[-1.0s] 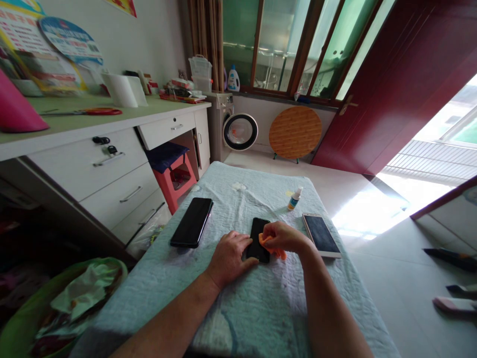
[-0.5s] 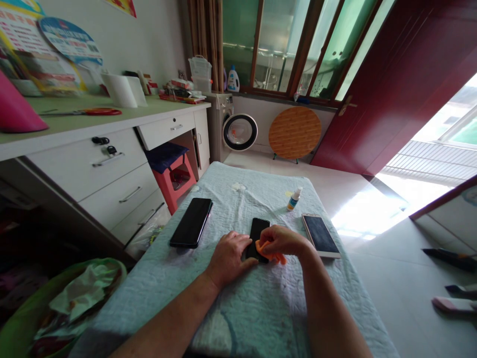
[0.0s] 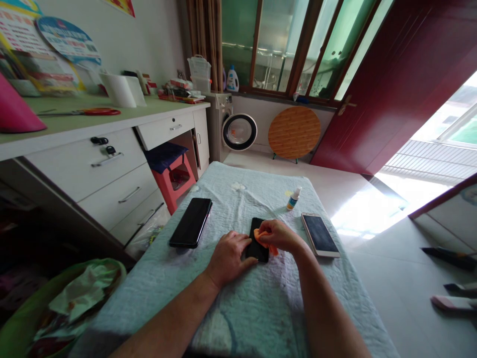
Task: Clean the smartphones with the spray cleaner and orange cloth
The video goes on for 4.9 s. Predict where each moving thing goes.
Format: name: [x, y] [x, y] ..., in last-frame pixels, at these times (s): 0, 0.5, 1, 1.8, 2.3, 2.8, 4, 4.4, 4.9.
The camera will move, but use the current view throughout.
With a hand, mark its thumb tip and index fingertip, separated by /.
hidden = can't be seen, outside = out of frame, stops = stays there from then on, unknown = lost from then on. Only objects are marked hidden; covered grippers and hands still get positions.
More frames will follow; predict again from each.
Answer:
orange cloth: [264, 240] [264, 215] [255, 214] [251, 215] [255, 213] [246, 216] [254, 213] [249, 216] [247, 221]
right hand: [263, 239]/[260, 239] [264, 217]/[263, 216] [258, 217]/[253, 215] [255, 217]/[249, 214] [260, 215]/[253, 212] [250, 218]/[242, 216] [259, 215]/[251, 215] [254, 217]/[247, 219] [252, 222]/[245, 223]

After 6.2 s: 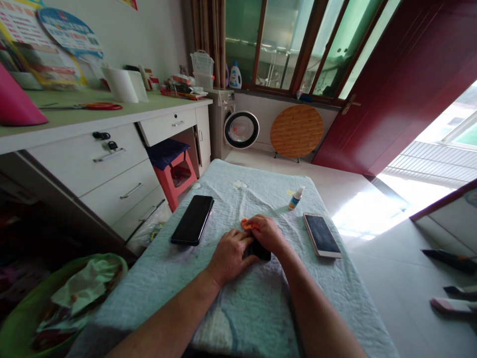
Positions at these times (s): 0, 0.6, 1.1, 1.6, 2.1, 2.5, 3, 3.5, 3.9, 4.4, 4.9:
orange cloth: [247, 226] [249, 223] [248, 222] [256, 217] [269, 215] [259, 214] [251, 221] [254, 231] [256, 233] [255, 220] [259, 215]
right hand: [253, 227]/[245, 228] [252, 227]/[246, 223] [251, 226]/[246, 223] [261, 219]/[256, 218] [271, 219]/[269, 217] [263, 216]/[256, 214] [257, 223]/[249, 224] [256, 234]/[251, 233] [259, 237]/[253, 237] [258, 222]/[255, 222] [263, 217]/[260, 215]

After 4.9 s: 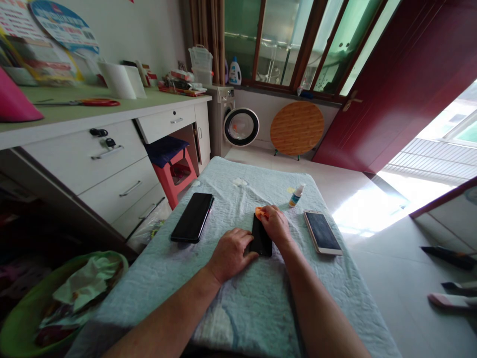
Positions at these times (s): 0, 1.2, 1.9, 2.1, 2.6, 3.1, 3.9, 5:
orange cloth: [259, 213] [268, 213] [271, 234] [271, 243] [256, 230] [266, 216] [260, 213] [259, 247]
right hand: [263, 215]/[260, 213] [270, 215]/[268, 213] [273, 233]/[269, 233] [272, 239]/[268, 241] [259, 231]/[257, 235] [269, 218]/[265, 218] [264, 216]/[258, 214] [262, 250]/[258, 252]

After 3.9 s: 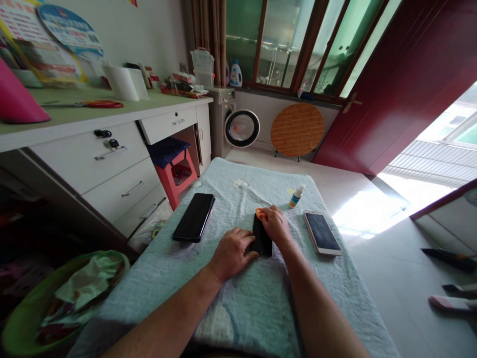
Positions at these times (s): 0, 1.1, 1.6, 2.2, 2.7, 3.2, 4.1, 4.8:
orange cloth: [260, 214] [260, 247] [270, 248] [257, 249] [272, 246] [272, 239] [264, 243] [264, 240]
silver iPhone with black screen: [262, 236] [261, 231] [261, 234] [261, 232] [262, 234] [261, 234] [257, 228] [249, 223]
left hand: [261, 255]/[258, 241] [260, 255]/[258, 242] [255, 255]/[257, 240] [253, 255]/[258, 242] [254, 254]/[258, 240] [253, 254]/[258, 240] [260, 253]/[257, 237] [250, 245]/[245, 221]
right hand: [264, 216]/[259, 214] [263, 250]/[259, 252] [276, 254]/[266, 254] [259, 249]/[255, 255] [274, 249]/[274, 252] [276, 245]/[273, 244] [264, 241]/[264, 235] [266, 238]/[263, 233]

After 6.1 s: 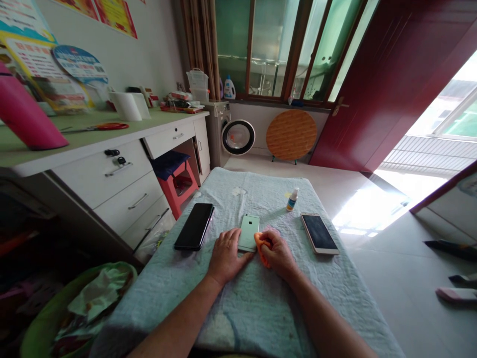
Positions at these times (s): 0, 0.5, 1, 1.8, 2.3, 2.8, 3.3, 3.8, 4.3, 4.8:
orange cloth: [262, 248] [261, 247] [263, 241] [262, 241] [262, 240] [262, 242] [261, 249] [266, 221] [267, 217] [264, 216]
left hand: [251, 252]/[243, 231] [251, 252]/[243, 231] [253, 247]/[244, 228] [251, 234]/[245, 224] [247, 234]/[244, 224] [245, 236]/[243, 226] [244, 240]/[241, 229] [248, 222]/[244, 214] [249, 215]/[245, 208] [253, 209]/[242, 202]
right hand: [264, 247]/[260, 243] [265, 247]/[260, 242] [265, 240]/[262, 237] [266, 241]/[260, 235] [266, 242]/[260, 238] [266, 245]/[260, 242] [266, 250]/[261, 247] [269, 217]/[266, 216] [270, 218]/[265, 215] [267, 215]/[265, 213]

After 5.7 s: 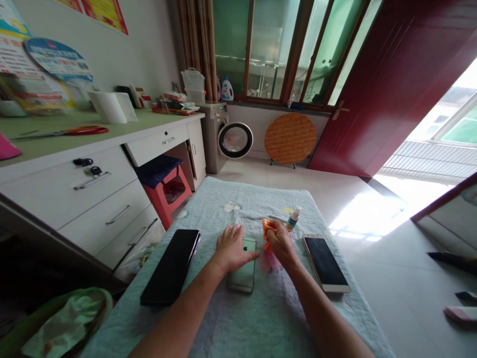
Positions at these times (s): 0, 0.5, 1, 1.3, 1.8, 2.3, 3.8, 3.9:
orange cloth: [267, 235] [257, 247] [255, 249] [255, 251] [255, 251] [257, 250] [279, 211] [280, 211]
large black smartphone: [171, 266] [171, 266] [172, 262] [175, 263] [182, 256] [203, 226] [204, 220] [204, 220]
small spray cleaner bottle: [293, 220] [293, 220] [293, 220] [293, 220] [293, 220] [293, 220] [286, 205] [287, 206]
left hand: [255, 252]/[243, 226] [247, 297]/[246, 242] [198, 275]/[196, 243] [181, 281]/[173, 246] [176, 280]/[172, 247] [203, 242]/[196, 218] [249, 267]/[250, 229] [253, 269]/[249, 229]
right hand: [270, 230]/[266, 226] [261, 253]/[257, 252] [259, 254]/[256, 254] [259, 255]/[256, 255] [259, 256]/[255, 256] [261, 254]/[258, 253] [280, 212]/[276, 210] [281, 213]/[277, 211]

